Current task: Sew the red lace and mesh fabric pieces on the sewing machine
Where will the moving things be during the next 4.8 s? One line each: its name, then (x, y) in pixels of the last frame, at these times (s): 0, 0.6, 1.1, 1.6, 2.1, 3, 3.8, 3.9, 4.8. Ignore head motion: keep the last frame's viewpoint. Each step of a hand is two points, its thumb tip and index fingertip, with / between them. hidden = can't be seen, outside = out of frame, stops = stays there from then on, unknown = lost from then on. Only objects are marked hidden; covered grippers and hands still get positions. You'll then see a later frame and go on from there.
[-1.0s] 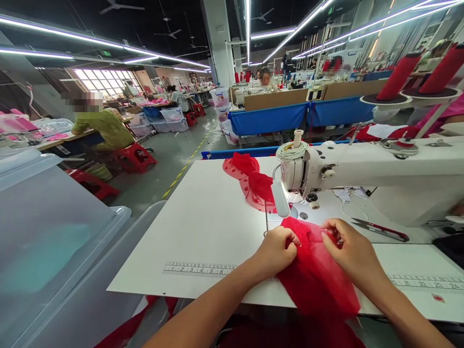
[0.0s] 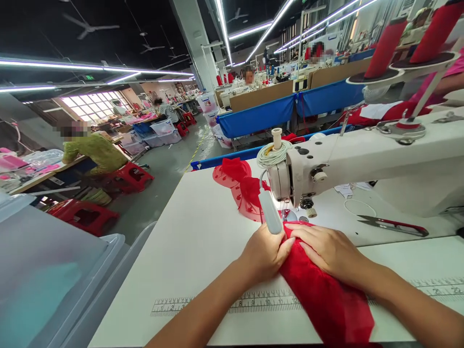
red lace and mesh fabric piece: (319, 285) (314, 280) (315, 281) (316, 280) (316, 277) (318, 271) (316, 266) (316, 266) (317, 260)
left hand: (287, 238)/(284, 247) (273, 240)/(286, 233) (277, 240)/(285, 236) (276, 238)/(283, 238) (283, 239)/(283, 236) (302, 259)/(285, 250) (308, 274)/(291, 235) (307, 271)/(291, 233) (297, 255)/(288, 242)
right hand: (305, 242)/(290, 238) (313, 239)/(294, 236) (313, 235)/(296, 236) (313, 234)/(296, 234) (307, 232)/(295, 229) (316, 238)/(294, 233) (307, 235)/(294, 230) (305, 235)/(294, 230) (310, 228)/(292, 230)

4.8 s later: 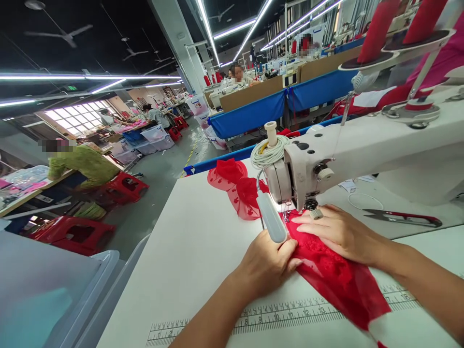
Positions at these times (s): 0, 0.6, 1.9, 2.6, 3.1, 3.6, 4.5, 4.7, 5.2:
red lace and mesh fabric piece: (328, 266) (327, 267) (324, 264) (322, 260) (320, 255) (317, 256) (316, 260) stops
left hand: (305, 262)/(294, 247) (321, 288)/(295, 239) (308, 265)/(294, 238) (322, 286)/(296, 239) (316, 276)/(294, 233) unknown
right hand: (316, 230)/(296, 233) (314, 234)/(305, 240) stops

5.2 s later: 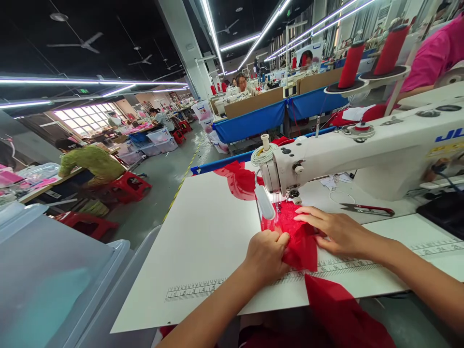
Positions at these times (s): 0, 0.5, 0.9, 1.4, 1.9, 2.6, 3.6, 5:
red lace and mesh fabric piece: (296, 237) (294, 230) (292, 228) (289, 218) (291, 212) (292, 218) (291, 233) (291, 230)
left hand: (282, 251)/(281, 253) (283, 242)/(286, 244) (280, 243)/(288, 245) (272, 221)/(270, 228) (284, 227)/(271, 221) (271, 227)/(272, 232) (276, 231)/(282, 228) (272, 226)/(280, 220)
right hand: (320, 233)/(296, 223) (318, 220)/(304, 225) (304, 223)/(301, 230) (295, 218)/(295, 222) (299, 203)/(300, 215) unknown

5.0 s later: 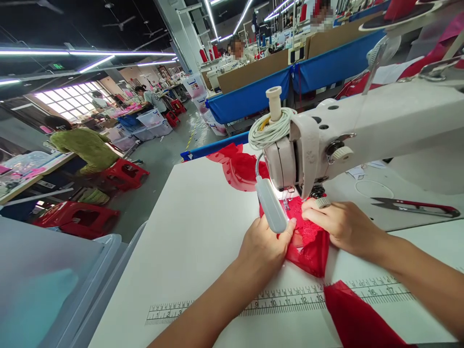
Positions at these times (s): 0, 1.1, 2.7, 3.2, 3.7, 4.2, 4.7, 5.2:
red lace and mesh fabric piece: (306, 237) (307, 235) (303, 216) (303, 215) (303, 222) (309, 239) stops
left hand: (279, 231)/(289, 221) (280, 230)/(289, 222) (289, 235)/(284, 234) (284, 221)/(280, 226) unknown
right hand: (327, 216)/(316, 228) (319, 210)/(310, 219) (320, 227)/(314, 230) (315, 213)/(307, 216) (316, 214)/(318, 224) (326, 225)/(317, 237) (324, 224)/(324, 236) (321, 225)/(322, 233)

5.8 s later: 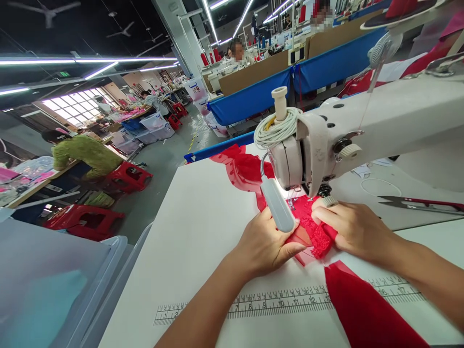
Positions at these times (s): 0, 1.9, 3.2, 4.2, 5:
red lace and mesh fabric piece: (310, 228) (306, 220) (310, 228) (308, 221) (307, 217)
left hand: (309, 249)/(296, 229) (287, 221)/(285, 233) (344, 294)/(305, 234) (332, 268)/(298, 218) (332, 275)/(299, 221)
right hand: (342, 226)/(329, 231) (314, 222)/(303, 218) (347, 231)/(330, 237) (340, 221)/(322, 223) (333, 211)/(314, 217)

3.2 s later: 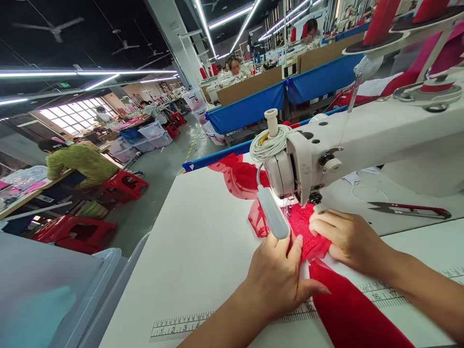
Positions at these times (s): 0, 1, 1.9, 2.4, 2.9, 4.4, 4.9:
red lace and mesh fabric piece: (306, 235) (304, 228) (302, 224) (302, 223) (299, 227) (304, 236) (305, 237)
left hand: (338, 299)/(301, 240) (327, 274)/(294, 226) (328, 281)/(295, 228) (313, 255)/(293, 224) (281, 225)/(288, 231) unknown
right hand: (340, 237)/(324, 243) (334, 228)/(317, 230) (327, 218)/(309, 223) (322, 215)/(305, 215) (309, 226)/(294, 217) (310, 220)/(304, 224) (311, 219)/(310, 228)

